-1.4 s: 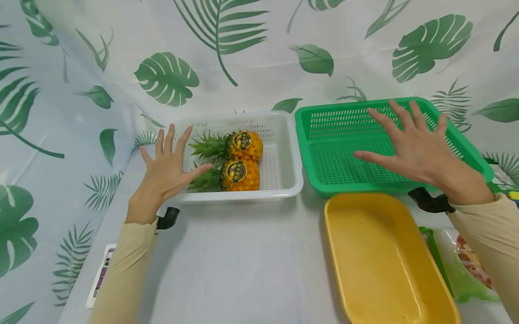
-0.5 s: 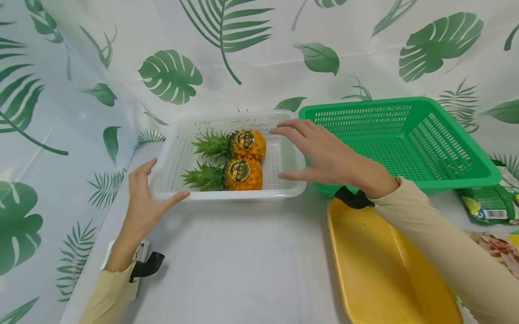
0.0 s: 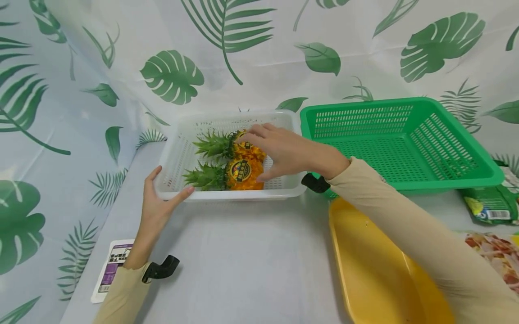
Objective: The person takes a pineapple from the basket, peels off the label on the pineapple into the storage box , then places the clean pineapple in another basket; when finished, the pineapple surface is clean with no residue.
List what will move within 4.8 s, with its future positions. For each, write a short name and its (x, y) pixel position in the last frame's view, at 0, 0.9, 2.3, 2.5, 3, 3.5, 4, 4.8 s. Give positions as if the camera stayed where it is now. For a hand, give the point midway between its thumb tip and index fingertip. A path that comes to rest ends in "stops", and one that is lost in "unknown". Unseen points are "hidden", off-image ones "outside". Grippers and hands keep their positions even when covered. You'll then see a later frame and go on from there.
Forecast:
small orange pineapple with green crown: (232, 176) (230, 176) (230, 177) (230, 177) (233, 169) (247, 157) (260, 221) (271, 239)
round black and gold sticker label: (241, 170) (240, 171) (240, 173) (241, 173) (243, 163) (266, 151) (280, 214) (287, 232)
right hand: (256, 163) (247, 176) (243, 175) (243, 176) (247, 169) (266, 161) (279, 217) (288, 235)

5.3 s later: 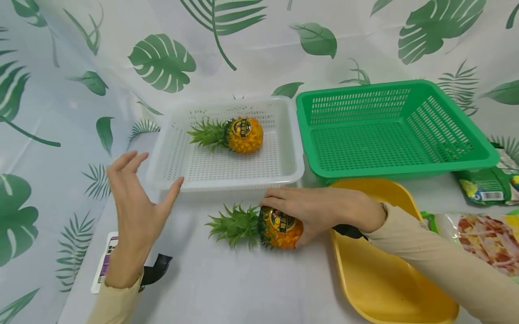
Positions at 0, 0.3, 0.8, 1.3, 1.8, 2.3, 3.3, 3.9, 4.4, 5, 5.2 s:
round black and gold sticker label: (281, 221) (280, 220) (279, 219) (279, 214) (278, 216) (278, 215) (285, 220) (351, 216) (352, 234) (350, 241) (350, 241)
left hand: (177, 166) (253, 228) (265, 224) stops
right hand: (284, 224) (283, 224) (284, 222) (281, 213) (279, 216) (279, 218) (293, 226) (360, 217) (359, 230) (353, 235) (352, 235)

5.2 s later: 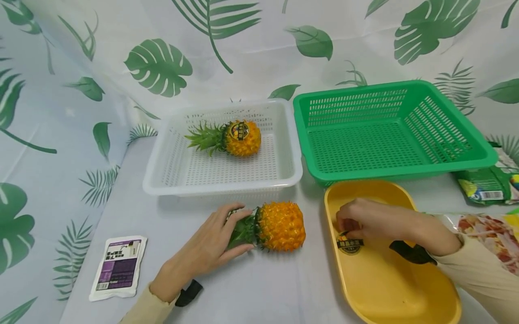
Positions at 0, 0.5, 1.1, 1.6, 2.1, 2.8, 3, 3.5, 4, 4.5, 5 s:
small orange pineapple with green crown: (267, 227) (267, 226) (266, 227) (267, 227) (266, 228) (267, 232) (266, 232) (266, 234) (269, 238) (272, 246) (334, 197)
left hand: (261, 227) (262, 227) (262, 227) (262, 228) (262, 230) (262, 231) (262, 232) (262, 232) (260, 233) (242, 216) (238, 203)
right hand: (351, 237) (356, 236) (356, 247) (334, 222) (297, 224) (288, 232) (287, 232) (284, 235) (281, 240) (287, 251) (348, 206)

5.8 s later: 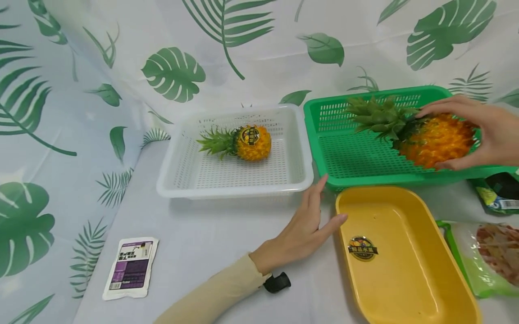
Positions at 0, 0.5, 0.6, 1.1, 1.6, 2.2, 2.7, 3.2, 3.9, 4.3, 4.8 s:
small orange pineapple with green crown: (419, 135) (415, 137) (410, 141) (407, 150) (405, 154) (403, 153) (406, 156) (406, 156) (413, 156) stops
left hand: (344, 192) (346, 167) (346, 165) (347, 164) (348, 164) (347, 165) (348, 165) (348, 166) (340, 174) (288, 208) (184, 174)
right hand: (434, 142) (431, 143) (426, 146) (423, 156) (421, 159) (418, 150) (423, 156) (423, 155) (363, 159) (327, 152) (278, 126)

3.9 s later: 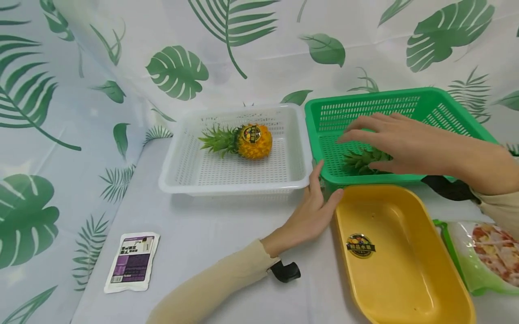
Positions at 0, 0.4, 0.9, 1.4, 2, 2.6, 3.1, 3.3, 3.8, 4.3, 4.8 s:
small orange pineapple with green crown: (242, 141) (242, 141) (242, 141) (242, 141) (241, 141) (240, 141) (240, 142) (241, 142) (235, 129) (241, 153) (276, 211)
round black and gold sticker label: (251, 134) (251, 134) (251, 134) (251, 134) (252, 134) (252, 135) (251, 137) (250, 136) (248, 124) (265, 148) (303, 203)
left hand: (340, 172) (288, 205) (186, 171) stops
right hand: (362, 158) (327, 150) (280, 124) (260, 128) (260, 138) (256, 140) (256, 143) (257, 142) (254, 130) (263, 152) (297, 207)

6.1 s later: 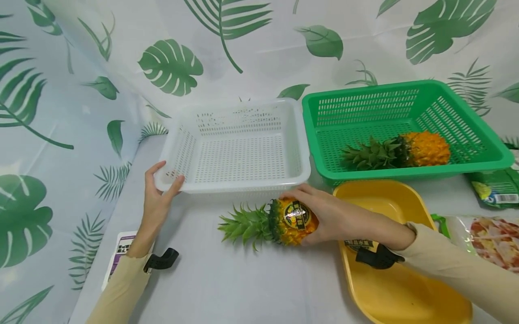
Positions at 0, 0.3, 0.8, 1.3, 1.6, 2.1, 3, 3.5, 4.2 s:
round black and gold sticker label: (297, 216) (297, 213) (299, 214) (300, 215) (299, 216) (296, 217) (296, 219) (295, 219) (313, 212)
left hand: (183, 169) (183, 170) (192, 168) (273, 226) stops
right hand: (296, 220) (296, 217) (297, 219) (299, 219) (298, 220) (299, 219) (296, 223) (297, 225) (323, 217)

